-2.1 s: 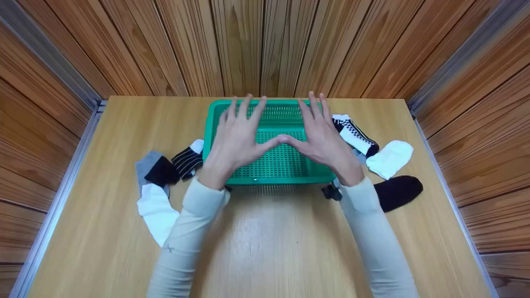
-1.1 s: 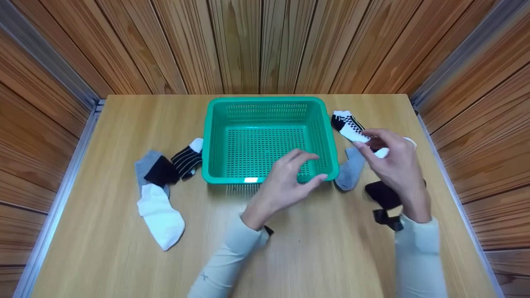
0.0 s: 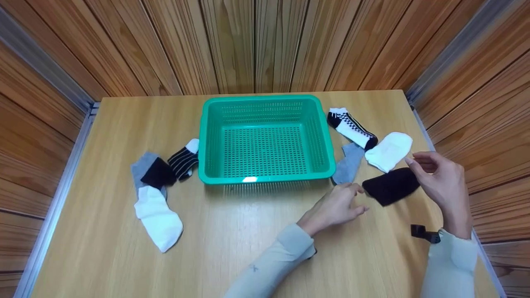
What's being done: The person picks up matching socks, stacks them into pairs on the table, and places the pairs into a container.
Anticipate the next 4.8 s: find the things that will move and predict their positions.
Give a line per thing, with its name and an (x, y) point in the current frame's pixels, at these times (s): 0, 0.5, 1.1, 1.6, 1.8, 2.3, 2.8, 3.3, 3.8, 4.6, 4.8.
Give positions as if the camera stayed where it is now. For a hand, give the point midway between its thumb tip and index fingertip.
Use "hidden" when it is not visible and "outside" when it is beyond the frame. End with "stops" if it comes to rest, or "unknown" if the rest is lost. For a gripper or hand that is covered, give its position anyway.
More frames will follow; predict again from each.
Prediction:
black sock: (392, 186) (392, 186) (396, 185) (393, 188) (390, 190) (372, 193) (330, 212) (278, 214) (264, 219) stops
left hand: (369, 200) (383, 189) (380, 187) (374, 190) (374, 195) (361, 195) (325, 205) (265, 204) (250, 210) (260, 222) (259, 224)
right hand: (414, 158) (418, 160) (420, 167) (413, 174) (406, 179) (397, 184) (357, 197) (315, 210) (301, 207) (301, 217) (301, 216)

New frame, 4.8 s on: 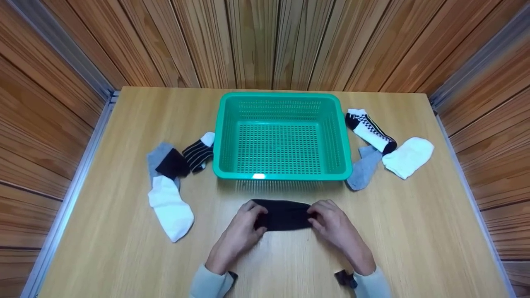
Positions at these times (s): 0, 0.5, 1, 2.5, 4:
left hand: (270, 221) (271, 224) (269, 222) (261, 203) (265, 216)

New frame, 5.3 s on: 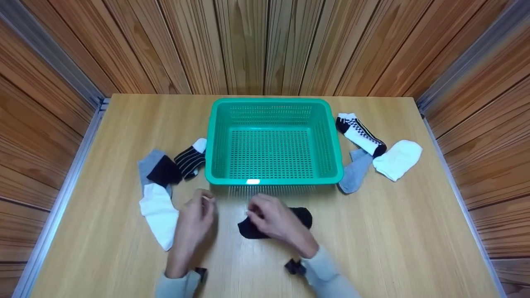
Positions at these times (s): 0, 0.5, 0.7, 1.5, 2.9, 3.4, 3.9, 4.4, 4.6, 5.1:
black sock: (164, 171) (164, 171) (164, 171) (167, 170) (185, 188) (227, 209) (262, 213) (278, 218) stops
left hand: (217, 197) (176, 186) (161, 181) (161, 162) (182, 179) (221, 198) (256, 212) (257, 217) stops
right hand: (251, 214) (201, 207) (189, 199) (180, 181) (192, 184) (228, 202) (279, 200) (303, 213) stops

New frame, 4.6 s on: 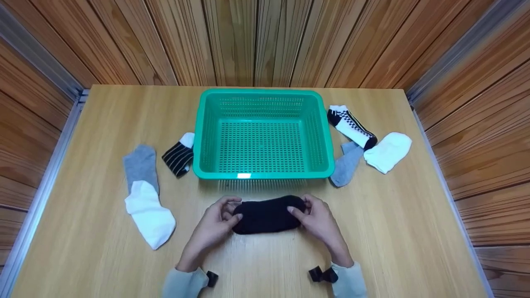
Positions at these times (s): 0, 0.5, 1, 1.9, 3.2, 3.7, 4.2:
left hand: (245, 210) (247, 214) (255, 227) (246, 218) (258, 214) (260, 212) (270, 213)
right hand: (297, 210) (296, 208) (291, 220) (294, 209) (297, 205) (297, 205) (280, 210)

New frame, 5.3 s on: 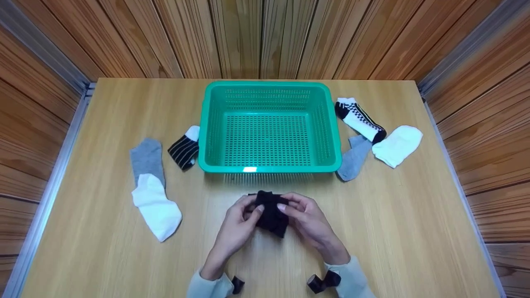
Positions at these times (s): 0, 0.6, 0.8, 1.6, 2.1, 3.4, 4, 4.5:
left hand: (268, 201) (274, 201) (272, 206) (255, 213) (251, 209) (251, 202) (257, 212) (263, 208)
right hand: (281, 204) (284, 201) (285, 202) (296, 207) (298, 199) (301, 203) (300, 209) (296, 207)

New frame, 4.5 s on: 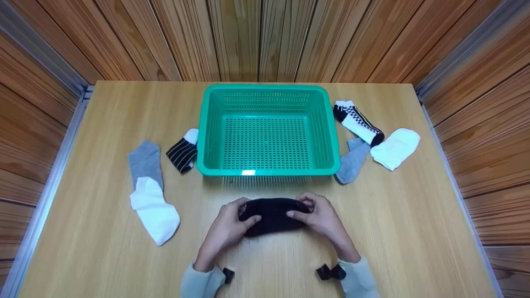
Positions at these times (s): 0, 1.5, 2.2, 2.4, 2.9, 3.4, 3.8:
black sock: hidden (273, 194) (269, 169) (268, 159) (271, 126) hidden hidden
black sock: (273, 217) (274, 209) (274, 182) (273, 172) (273, 140) (271, 120) (264, 110)
left hand: (262, 211) (250, 201) (252, 173) (250, 163) (253, 133) (256, 113) (248, 102)
right hand: (295, 210) (308, 197) (312, 168) (310, 159) (308, 128) (299, 104) (292, 99)

